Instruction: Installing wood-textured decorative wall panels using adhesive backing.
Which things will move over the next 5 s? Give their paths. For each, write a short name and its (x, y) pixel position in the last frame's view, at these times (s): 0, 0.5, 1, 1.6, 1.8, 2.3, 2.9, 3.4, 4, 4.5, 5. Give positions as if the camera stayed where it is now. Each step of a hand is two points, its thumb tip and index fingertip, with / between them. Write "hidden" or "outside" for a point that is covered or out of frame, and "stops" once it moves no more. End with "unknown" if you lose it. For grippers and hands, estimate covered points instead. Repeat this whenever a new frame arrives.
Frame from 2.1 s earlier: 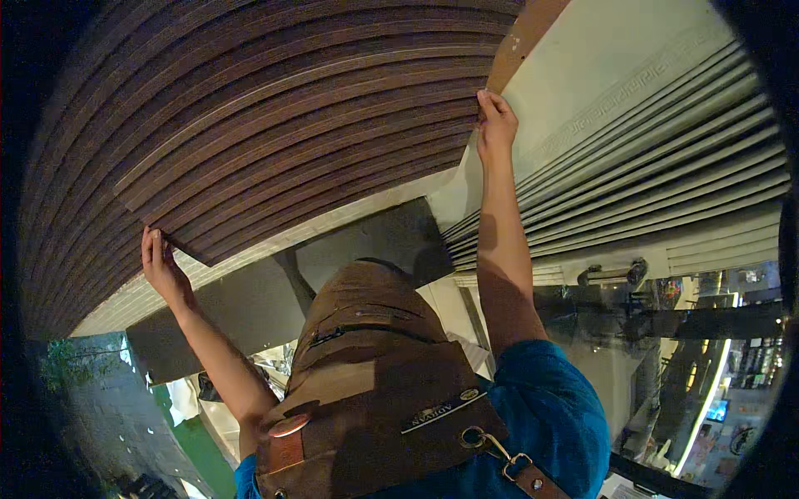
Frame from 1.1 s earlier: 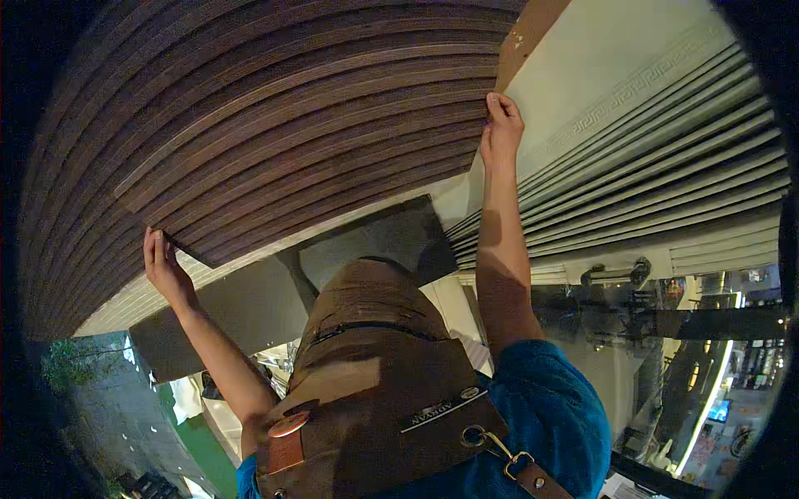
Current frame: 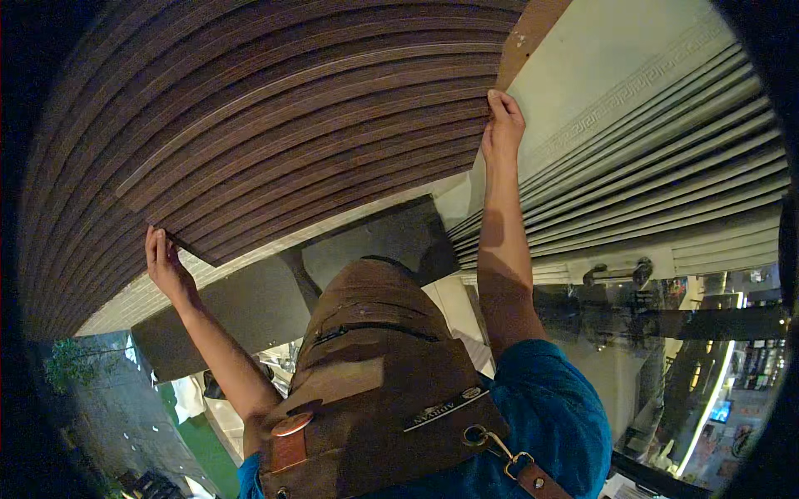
brown ribbed wood-textured wall panel: (320, 151) (318, 148) (317, 141) (314, 136) (306, 138) (299, 137) (305, 131) (315, 127) (303, 136) (300, 134) (275, 151)
left hand: (158, 234)/(159, 227) (159, 233)/(160, 228) (160, 228)/(158, 222) (155, 218)/(159, 219) (156, 220)/(160, 222) (157, 219)/(162, 225) (155, 220)/(159, 223) (153, 224)/(155, 222) (156, 219)/(160, 226) (157, 220)/(160, 228) (165, 217)/(169, 222)
right hand: (493, 93)/(494, 90) (489, 91)/(491, 88) (484, 81)/(484, 87) (478, 68)/(495, 88) (436, 68)/(488, 68) (253, 166)/(253, 104) (347, 110)/(383, 51) (450, 72)/(485, 42) (377, 74)/(431, 41) (446, 68)/(455, 46) (387, 77)/(429, 45)

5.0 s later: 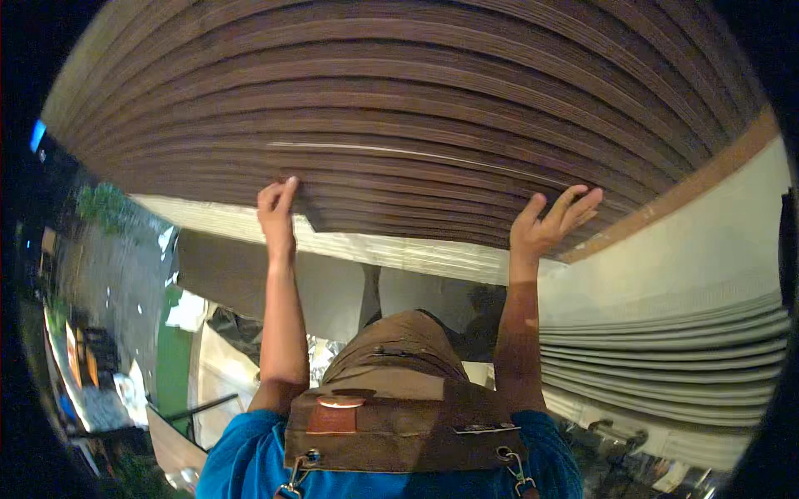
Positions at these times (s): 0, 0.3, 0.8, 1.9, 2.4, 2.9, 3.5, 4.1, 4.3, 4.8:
brown ribbed wood-textured wall panel: (421, 200) (401, 188) (415, 199) (447, 186) (434, 197) (453, 192) (449, 192) (450, 196) (454, 197) (469, 192)
left hand: (291, 184)/(291, 188) (301, 182)/(298, 190) (315, 179)/(310, 189) (321, 174)/(312, 181) (336, 219)/(312, 217) (399, 185)/(350, 180) (348, 184)/(318, 194) (328, 183)/(310, 205) (332, 199)/(321, 210) (338, 209)/(337, 215)
right hand: (536, 193)/(579, 183) (439, 190)/(458, 153) (378, 174)/(368, 138) (330, 161)/(305, 132) (327, 160)/(305, 123) (333, 155)/(305, 133) (335, 186)/(311, 174) (345, 183)/(319, 173) (339, 182)/(317, 169) (346, 206)/(324, 199)

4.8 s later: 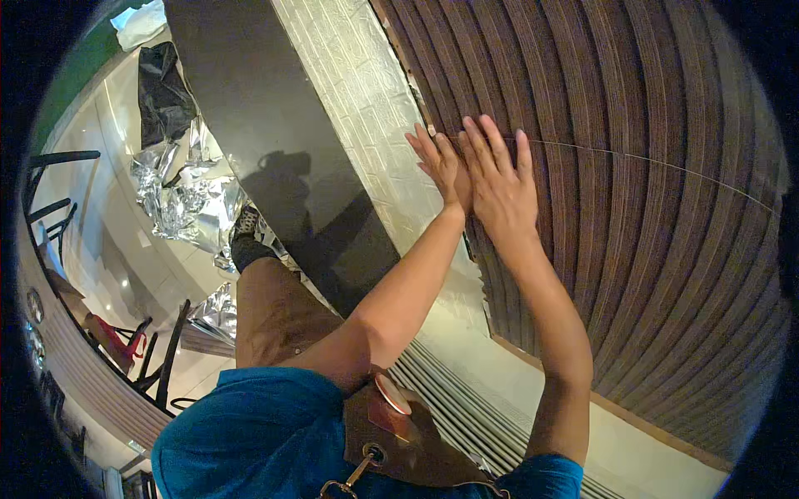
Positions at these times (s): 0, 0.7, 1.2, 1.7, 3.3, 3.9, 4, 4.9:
brown ribbed wood-textured wall panel: (521, 256) (526, 261) (525, 257) (502, 255) stops
right hand: (478, 172)/(468, 135) (581, 177)/(583, 148) (595, 183)/(613, 151) (577, 329)/(623, 334) (563, 312)/(593, 342) (560, 285)/(601, 319) (564, 312)/(589, 351) (528, 334)/(527, 354)

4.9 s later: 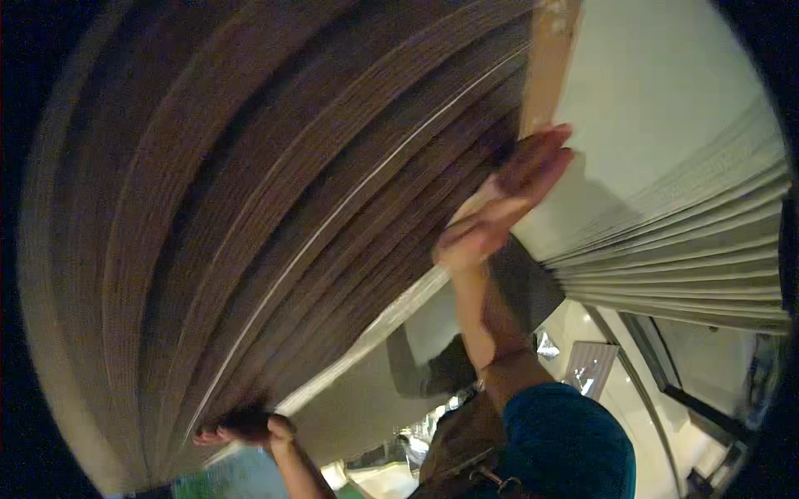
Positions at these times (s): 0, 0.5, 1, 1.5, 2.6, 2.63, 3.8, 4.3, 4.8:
left hand: (269, 409)/(220, 424) (251, 449)/(221, 460) (252, 451)/(220, 449) (251, 453)/(212, 443) (253, 446)/(218, 436) (253, 447)/(218, 437) (246, 431)/(213, 421) (351, 407)/(341, 397) (479, 286)/(488, 237)
right hand: (469, 200)/(540, 144) (288, 453)/(260, 441) (314, 426)/(294, 409) (370, 364)/(394, 306) (276, 481)/(246, 446) (260, 483)/(223, 453) (449, 224)/(533, 151) (461, 208)/(493, 173) (482, 205)/(498, 171)

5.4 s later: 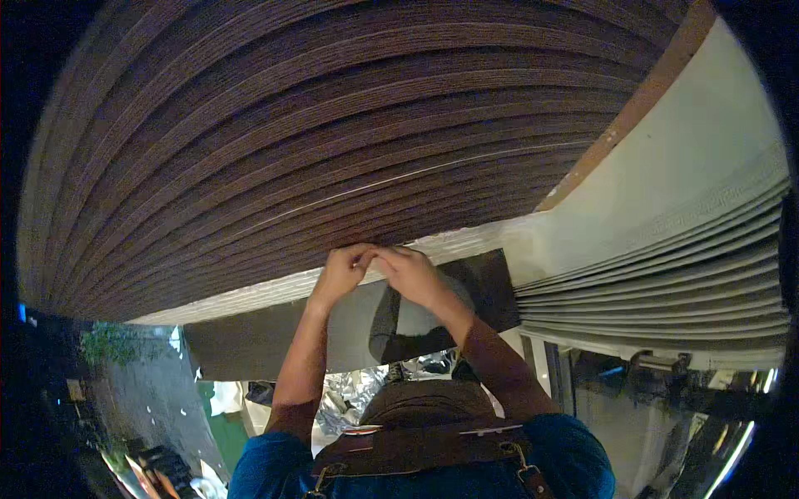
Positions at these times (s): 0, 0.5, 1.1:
left hand: (377, 259)/(379, 250) (371, 248)/(358, 256) (364, 252)/(356, 253)
right hand: (389, 258)/(388, 248) (480, 224)/(480, 221) (504, 214)/(504, 211)

